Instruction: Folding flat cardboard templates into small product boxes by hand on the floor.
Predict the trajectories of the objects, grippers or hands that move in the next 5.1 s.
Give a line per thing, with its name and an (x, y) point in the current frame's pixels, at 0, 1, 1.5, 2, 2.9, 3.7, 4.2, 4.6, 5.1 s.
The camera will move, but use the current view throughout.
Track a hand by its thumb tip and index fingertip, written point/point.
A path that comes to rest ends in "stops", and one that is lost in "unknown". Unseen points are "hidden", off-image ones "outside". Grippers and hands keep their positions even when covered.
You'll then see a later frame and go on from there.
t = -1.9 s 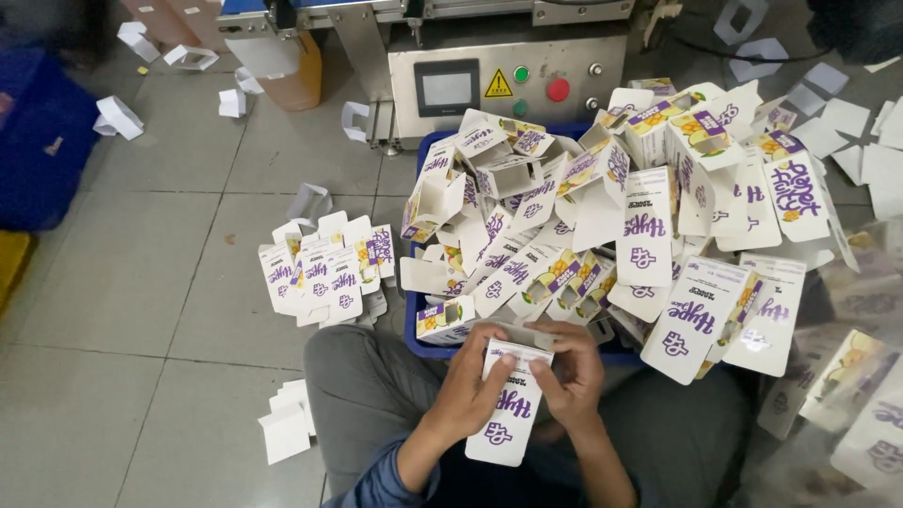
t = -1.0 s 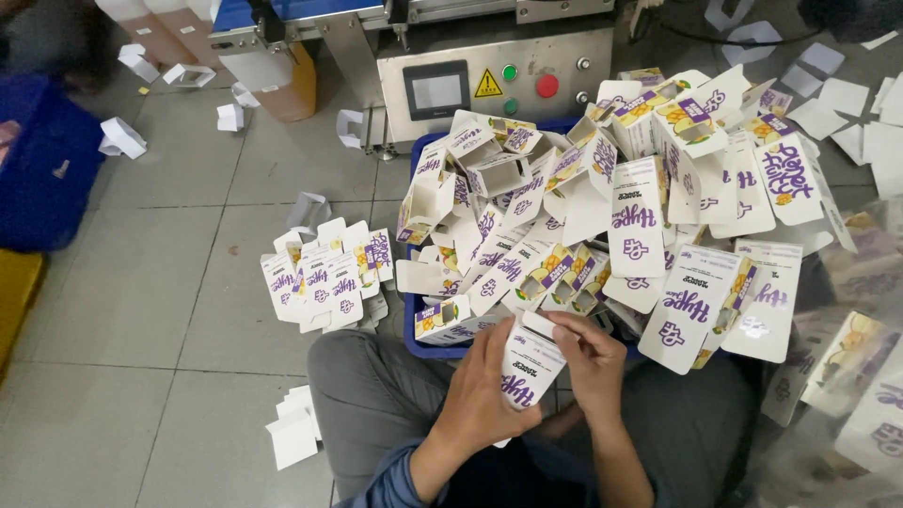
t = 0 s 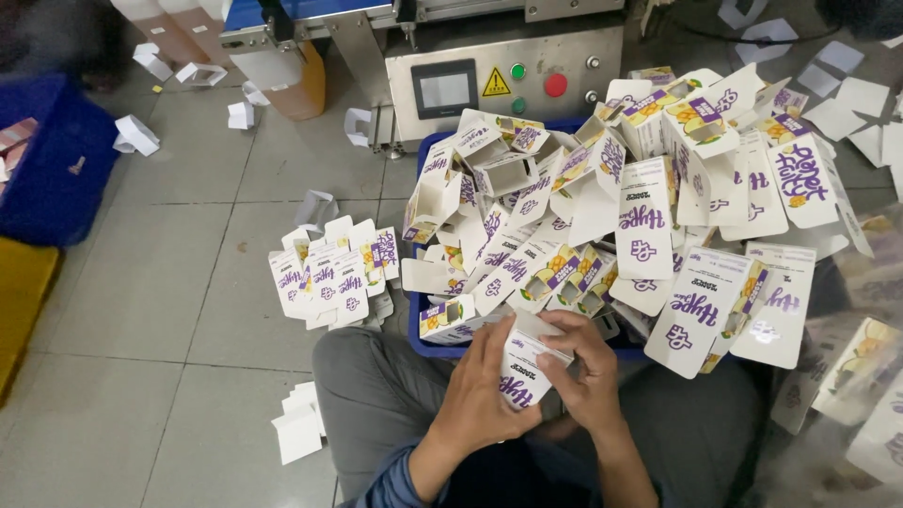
white and purple Hype juice carton: (531, 364) (494, 415) (725, 186) (637, 166) stops
white and purple Hype juice carton: (343, 286) (343, 286) (340, 292) (345, 291) (406, 316) (441, 341) (463, 369) (462, 405) (458, 382)
left hand: (534, 403)/(509, 315) (480, 387)/(507, 420) (356, 301)/(350, 287) (361, 283)/(318, 280) (410, 324)/(410, 342) (465, 342)/(446, 301) (461, 347)/(448, 298) (461, 369)/(465, 341) (474, 378)/(448, 306)
right hand: (539, 362)/(544, 349) (511, 444)/(488, 390) (684, 197)/(717, 202) (699, 277)/(687, 210) (471, 317)/(476, 285) (479, 349)/(485, 295) (504, 348)/(496, 299) (502, 367)/(510, 355) (499, 344)/(507, 320)

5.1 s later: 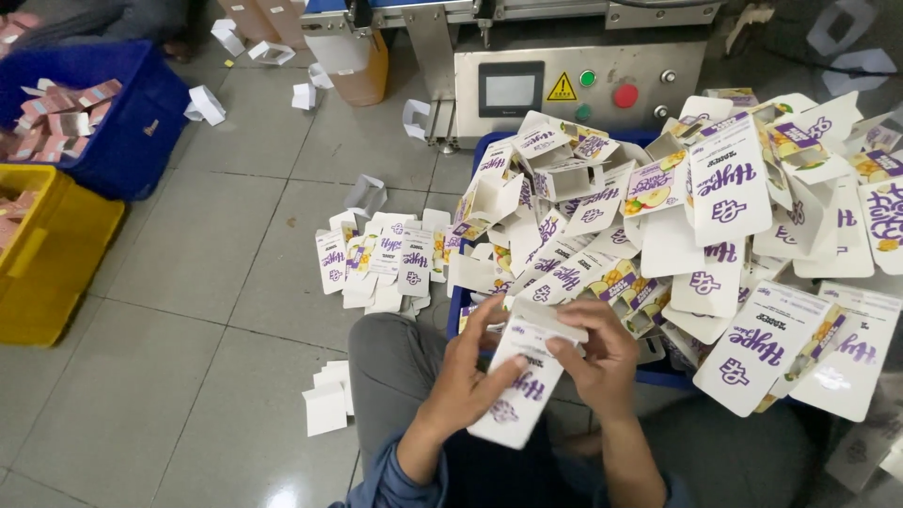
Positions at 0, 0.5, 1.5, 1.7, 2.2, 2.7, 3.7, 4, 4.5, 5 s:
white and purple Hype juice carton: (525, 374) (538, 351) (483, 322) (502, 295) (512, 253) stops
white and purple Hype juice carton: (406, 262) (406, 262) (406, 262) (406, 262) (406, 262) (405, 266) (485, 363) (506, 362) (523, 363) (537, 402)
left hand: (525, 374)/(505, 298) (541, 394)/(516, 305) (468, 310)/(441, 261) (483, 272)/(473, 246) (470, 266)/(456, 260) (416, 277)/(395, 261) (459, 423)/(480, 353) (510, 412)/(516, 326) (522, 370)/(472, 317) (520, 391)/(520, 370)
right hand: (550, 345)/(562, 321) (565, 328)/(560, 307) (610, 320)/(629, 277) (629, 317)/(645, 277) (623, 324)/(631, 286) (622, 330)/(629, 294) (528, 356)/(517, 322) (554, 369)/(557, 336) (543, 369)/(557, 300) (550, 396)/(557, 371)

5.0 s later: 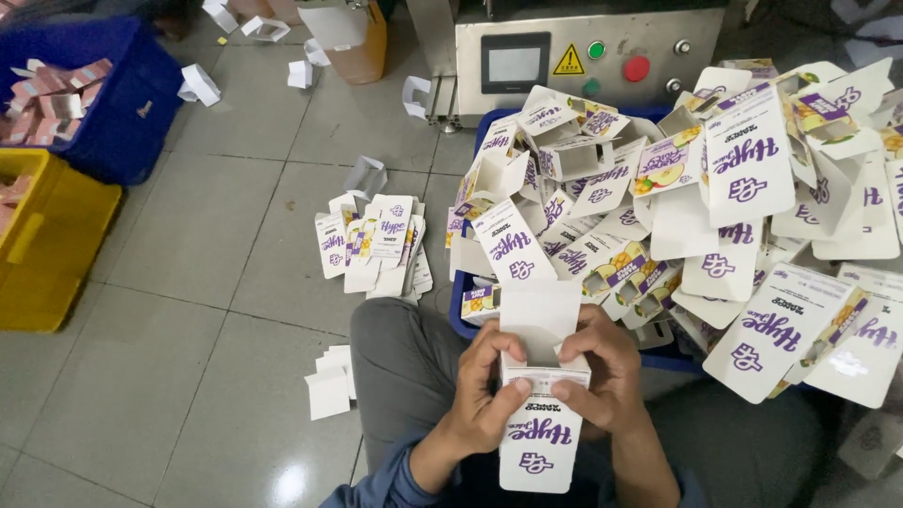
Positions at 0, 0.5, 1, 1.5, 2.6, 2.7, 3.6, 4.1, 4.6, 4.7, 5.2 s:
white and purple Hype juice carton: (511, 246) (511, 246) (511, 246) (511, 246) (511, 246) (511, 246) (511, 246) (511, 246) (399, 277) (406, 273) (421, 281)
white and purple Hype juice carton: (542, 395) (538, 395) (542, 349) (540, 352) (524, 355) (522, 354) (518, 279) (505, 258) (495, 252) stops
white and purple Hype juice carton: (384, 227) (384, 227) (384, 227) (384, 227) (384, 227) (384, 227) (384, 227) (378, 235) (387, 240) (387, 242) (363, 235)
left hand: (525, 384)/(525, 362) (523, 384)/(520, 368) (560, 397)/(505, 297) (552, 388)/(512, 300) (533, 395)/(490, 300) (534, 397)/(491, 298) (432, 224)/(411, 187) (395, 262)/(376, 252) (397, 264)/(357, 243) (389, 261)/(365, 250) (365, 261)/(355, 260)
right hand: (556, 387)/(563, 362) (553, 382)/(585, 311) (552, 359)/(566, 327) (571, 335)/(566, 309) (527, 360)/(532, 331) (527, 359)/(527, 332) (649, 305)/(665, 278) (491, 339)/(490, 309) (435, 305)/(421, 257) (443, 297)/(427, 260) (432, 292)/(437, 298)

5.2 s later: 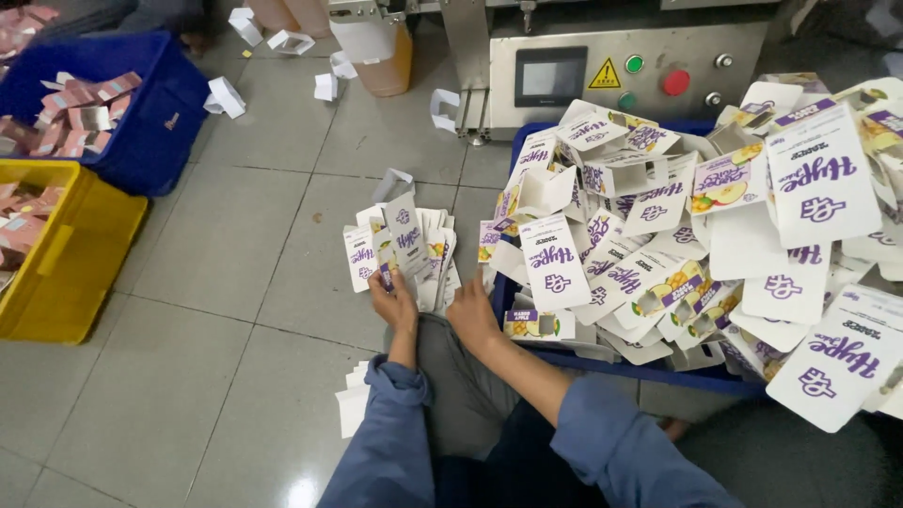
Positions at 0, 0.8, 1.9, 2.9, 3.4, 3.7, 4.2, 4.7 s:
white and purple Hype juice carton: (470, 292) (424, 274) (708, 258) stops
white and purple Hype juice carton: (398, 244) (380, 245) (608, 358) (662, 408) (689, 429) (651, 357) (685, 387) (692, 421)
left hand: (395, 270)/(384, 269) (385, 272)/(376, 274) (542, 406)/(555, 344) (566, 429)/(615, 386) (603, 449)/(604, 393) (590, 364)/(582, 348) (597, 383)/(560, 300) (615, 403)/(607, 349)
right hand: (465, 303)/(470, 309) (451, 301)/(449, 262) (621, 356)/(615, 319) (638, 362)/(674, 287) (730, 392)/(718, 376) (644, 377)/(668, 291) (632, 364)/(656, 286) (636, 388)/(638, 352)

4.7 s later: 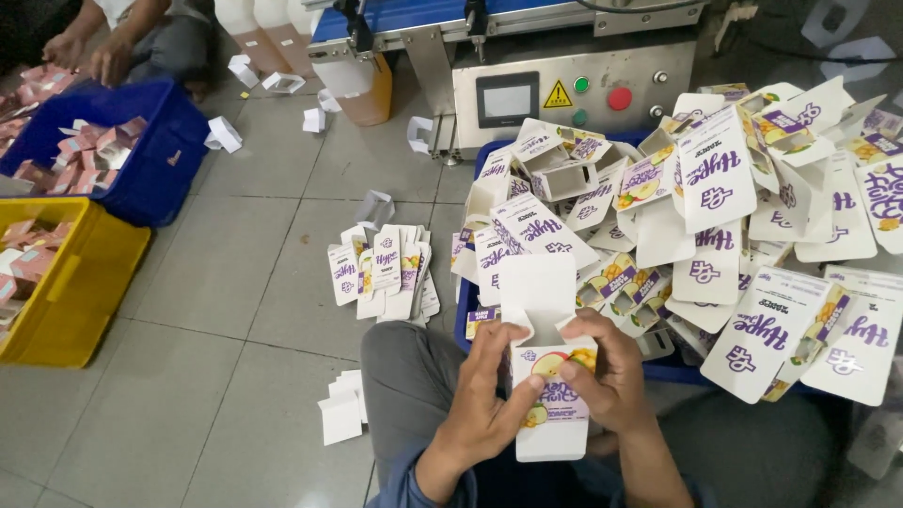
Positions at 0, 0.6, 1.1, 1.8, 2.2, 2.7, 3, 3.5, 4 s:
white and purple Hype juice carton: (547, 370) (540, 377) (541, 379) (540, 373) (524, 340) (494, 307) (534, 342) (542, 387) (544, 356)
left hand: (535, 381)/(526, 332) (526, 377)/(520, 360) (527, 383)/(518, 358) (528, 370)/(502, 297) (495, 327)/(554, 324) (501, 336)/(464, 294) (530, 363)/(475, 281) (537, 366)/(526, 359) (565, 398)/(493, 300)
right hand: (565, 371)/(564, 337) (548, 374)/(566, 370) (552, 383)/(567, 304) (560, 334)/(567, 305) (573, 332)/(579, 264) (603, 329)/(624, 286) (553, 346)/(560, 289) (553, 360)/(570, 361) (555, 346)/(574, 335)

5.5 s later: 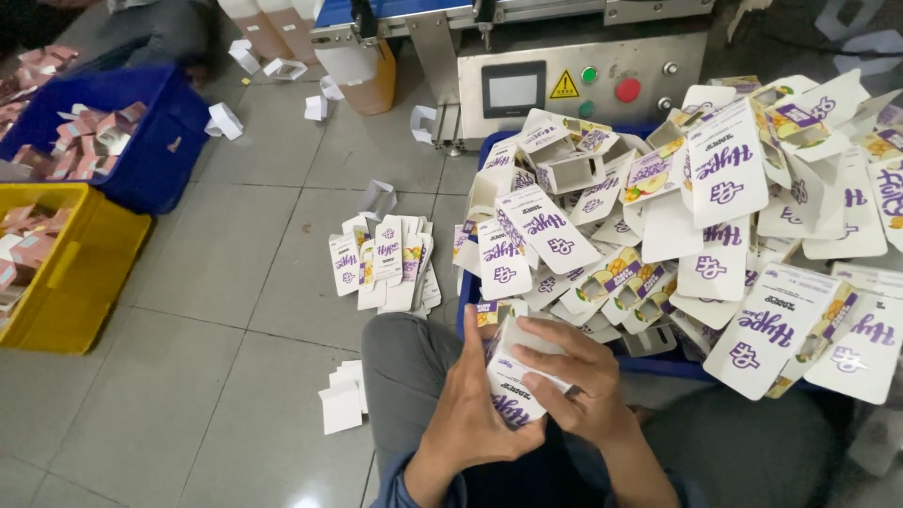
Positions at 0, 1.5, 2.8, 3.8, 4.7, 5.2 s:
white and purple Hype juice carton: (525, 374) (673, 354) hidden (669, 355) stops
white and purple Hype juice carton: (397, 251) (397, 251) (399, 258) (522, 351) (522, 360) (530, 335)
white and purple Hype juice carton: (769, 330) (743, 372) hidden (705, 423) stops
left hand: (537, 416)/(468, 310) (647, 398)/(660, 344) (411, 279)/(353, 271) (472, 354)/(458, 299) (515, 376)/(517, 335) (521, 348)/(496, 289)
right hand: (528, 381)/(516, 353) (766, 350)/(806, 305) (628, 373)/(636, 322) (559, 348)/(597, 298) (537, 381)/(565, 293) (514, 369)/(561, 287)

